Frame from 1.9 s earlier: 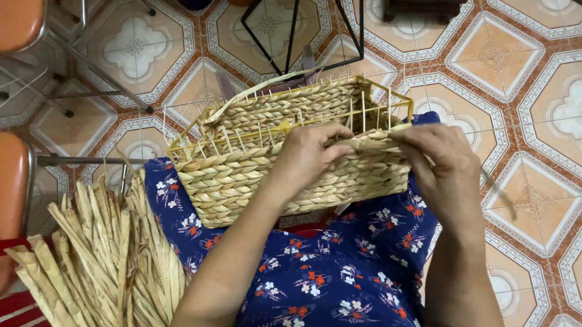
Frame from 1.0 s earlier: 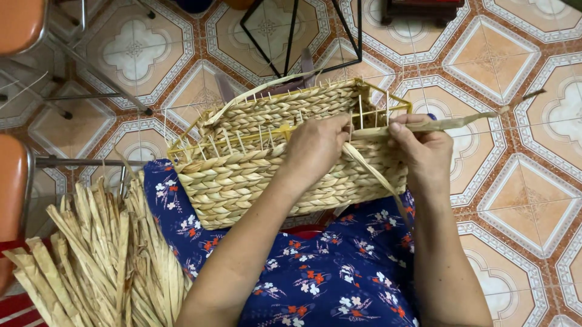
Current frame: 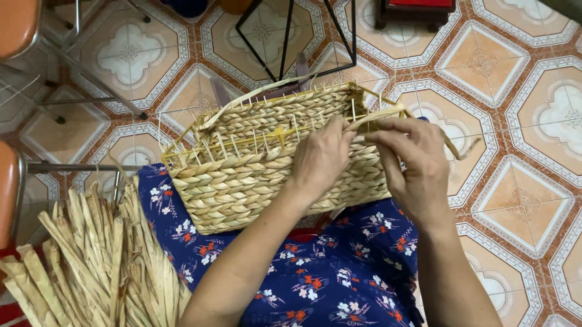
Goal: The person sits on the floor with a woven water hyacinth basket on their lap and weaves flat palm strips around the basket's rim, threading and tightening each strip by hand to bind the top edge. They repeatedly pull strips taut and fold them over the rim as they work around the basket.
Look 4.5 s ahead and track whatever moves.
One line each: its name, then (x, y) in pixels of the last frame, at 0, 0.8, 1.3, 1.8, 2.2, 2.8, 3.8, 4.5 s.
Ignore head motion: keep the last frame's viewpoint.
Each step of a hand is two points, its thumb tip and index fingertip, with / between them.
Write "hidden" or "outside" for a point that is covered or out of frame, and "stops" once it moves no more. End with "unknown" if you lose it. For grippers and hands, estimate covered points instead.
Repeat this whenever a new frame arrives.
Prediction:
dark-tipped weaving strip: (436, 138) (445, 144) (387, 159) (443, 147) (459, 150) (452, 124) (449, 165) (384, 156)
pale tapered weaving strip: (387, 113) (451, 160) (464, 120) (480, 137) (462, 152) (396, 158) (483, 104) (466, 130)
left hand: (350, 133)/(344, 132) (350, 128)/(353, 129) (333, 125)/(334, 110) (372, 143)/(372, 136) (349, 134)/(352, 132) (362, 136)/(370, 131) (359, 131)/(362, 131) (366, 123)/(372, 119)
right hand: (378, 143)/(372, 133) (384, 142)/(372, 123) (404, 143)/(398, 126) (402, 142)/(400, 139) (375, 138)/(368, 127) (400, 134)/(402, 131) (389, 135)/(385, 127) (401, 130)/(401, 133)

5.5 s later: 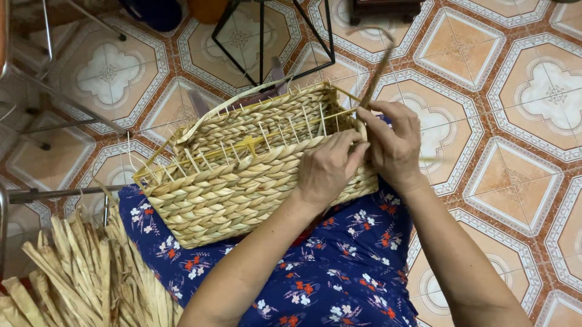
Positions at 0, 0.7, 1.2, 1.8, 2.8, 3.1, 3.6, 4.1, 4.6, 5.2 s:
woven water hyacinth basket: (260, 167) (262, 166) (259, 169) (267, 166) (271, 162) (262, 158) (282, 164) (283, 182) (254, 202) (267, 192)
dark-tipped weaving strip: (373, 84) (363, 122) (361, 128) (401, 117) (381, 82) (373, 67) (228, 116) (261, 248) (260, 257) (260, 259)
pale tapered weaving strip: (423, 159) (384, 156) (375, 151) (386, 159) hidden hidden (238, 166) (266, 177) (291, 187) (315, 180)
left hand: (366, 146)/(356, 139) (361, 121)/(357, 134) (343, 118)/(345, 111) (314, 144)/(318, 140) (384, 109)/(383, 97) (345, 64)/(346, 59) (165, 186)/(163, 169) (209, 226)/(197, 216) (202, 224)/(196, 216) (210, 217)/(213, 207)
right hand: (365, 124)/(361, 111) (372, 110)/(374, 103) (374, 110)/(370, 112) (433, 97)/(425, 104) (384, 111)/(382, 101) (420, 117)/(419, 100) (413, 143)/(362, 110) (370, 187)/(365, 158) (281, 228)/(262, 205) (287, 193)/(276, 173)

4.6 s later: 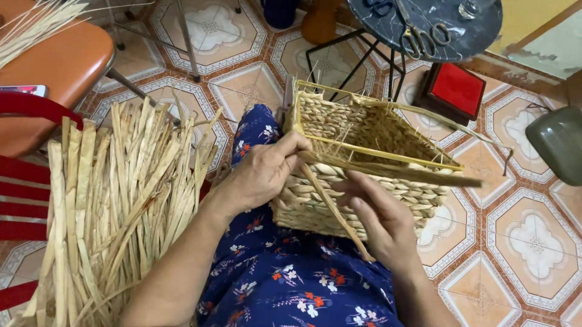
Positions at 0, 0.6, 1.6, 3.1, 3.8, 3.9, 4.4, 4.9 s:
woven water hyacinth basket: (364, 163) (367, 164) (366, 167) (364, 166) (361, 165) (361, 166) (372, 164) (376, 166)
dark-tipped weaving strip: (335, 209) (332, 211) (336, 145) (357, 162) (334, 161) (333, 160) (362, 159) (379, 168)
pale tapered weaving strip: (391, 172) (397, 181) (338, 169) hidden (366, 179) (368, 180) (378, 178) (382, 182)
left hand: (301, 156)/(305, 146) (313, 154)/(322, 149) (318, 157)/(320, 156) (340, 171)/(336, 159) (334, 167)/(327, 156) (334, 164)/(329, 154) (323, 150)/(320, 140) (370, 176)/(365, 168)
right hand: (359, 199)/(353, 173) (376, 176)/(371, 158) (340, 180)/(338, 158) (376, 157)/(387, 147) (359, 130)/(347, 115) (343, 132)/(329, 122) (375, 157)/(373, 162) (387, 151)/(384, 163)

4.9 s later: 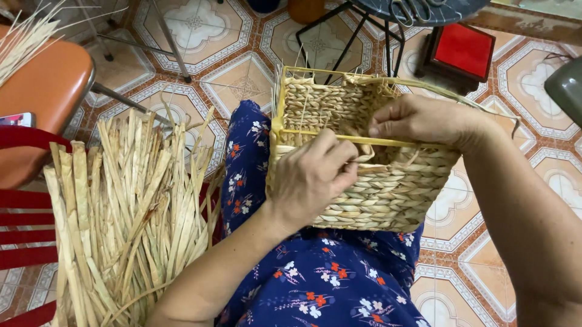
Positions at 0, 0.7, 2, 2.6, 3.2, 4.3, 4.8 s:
woven water hyacinth basket: (360, 153) (351, 147) (350, 151) (349, 152) (347, 148) (350, 150) (342, 153)
pale tapered weaving strip: (368, 168) (282, 144) (335, 180) (335, 188) (335, 188) (281, 145) (272, 150)
left hand: (354, 164)/(347, 158) (278, 134)/(296, 116) (299, 147)/(307, 133) (306, 139)/(294, 136) (311, 166)/(297, 158) (315, 172)/(316, 164) (266, 148)/(261, 149)
right hand: (371, 135)/(371, 148) (341, 168)/(353, 152) (325, 136)/(334, 125) (339, 142)/(306, 118) (352, 133)/(343, 125) (313, 146)/(312, 134) (310, 144)/(313, 137)

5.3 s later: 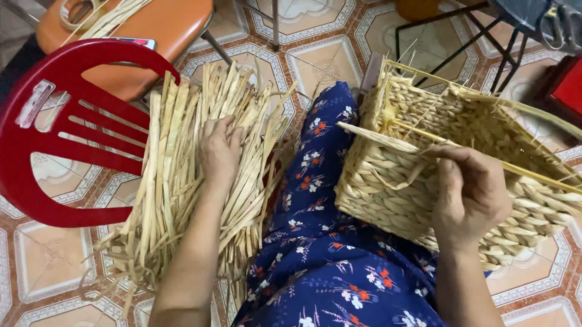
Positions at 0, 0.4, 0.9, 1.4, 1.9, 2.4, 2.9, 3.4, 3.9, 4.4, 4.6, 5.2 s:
woven water hyacinth basket: (455, 168) (462, 175) (474, 173) (488, 180) (482, 173) (486, 173) (482, 174) (489, 171) (475, 175) (469, 174) (463, 175) (446, 172)
pale tapered weaving strip: (382, 139) (395, 147) (405, 137) (405, 137) (405, 137) (405, 137) (393, 138) (384, 139) (375, 140) (378, 146) (379, 149) (382, 156)
long straight dried strip: hidden (245, 137) (284, 188) (319, 149) (289, 136) (295, 142) (309, 142) (264, 160) (323, 174) (373, 185) (349, 199) (321, 209)
left hand: (241, 131)/(229, 119) (254, 130)/(250, 125) (381, 233)/(396, 200) (435, 161)/(440, 146) (432, 168)/(432, 152) (432, 215)/(429, 151) (417, 158)/(417, 147) (419, 143)/(414, 129) (424, 172)/(424, 165) (400, 148)/(395, 123) (397, 149)/(382, 136) (205, 116)/(204, 112)
right hand: (451, 158)/(454, 157) (471, 173)/(471, 171) (395, 220)/(403, 214) (444, 167)/(459, 164) (432, 189)/(444, 185) (445, 144)/(456, 145) (475, 153)/(477, 152) (427, 146)/(443, 141) (436, 144)/(438, 140) (412, 151)/(419, 145) (424, 147)/(432, 145) (466, 161)/(472, 151)

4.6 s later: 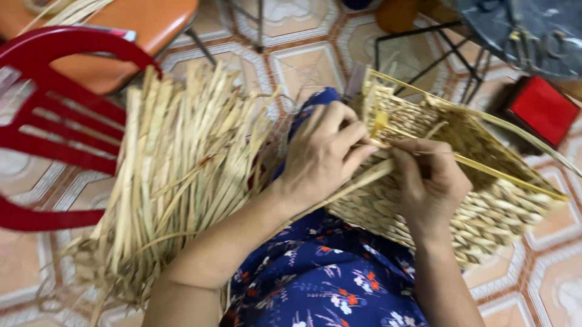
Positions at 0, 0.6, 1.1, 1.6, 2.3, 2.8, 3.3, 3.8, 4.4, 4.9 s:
woven water hyacinth basket: (436, 173) (422, 170) (429, 171) (437, 175) (448, 170) stops
long straight dried strip: (332, 198) (304, 209) (304, 209) (304, 209) (304, 209) (304, 209) (323, 203) (327, 203) (333, 207) (318, 225)
long curved dried strip: hidden hidden hidden (150, 104) (256, 139) (250, 187) (258, 115) (268, 122) (262, 113) (259, 126)
left hand: (376, 148)/(361, 136) (181, 117)/(181, 113) (181, 122)/(175, 121) (162, 109)/(163, 108) (249, 148)/(253, 125) (357, 207)/(371, 182) (387, 159)/(399, 143) (391, 161)/(399, 144) (399, 159)/(392, 147) (383, 184)/(371, 150)
right hand: (400, 147)/(408, 145) (439, 159)/(444, 149) (445, 167)/(445, 158) (444, 177)/(441, 172) (424, 188)/(433, 167) (386, 202)/(392, 192) (402, 156)/(417, 154) (405, 175)/(418, 172) (390, 186)/(403, 181) (411, 140)/(420, 139)

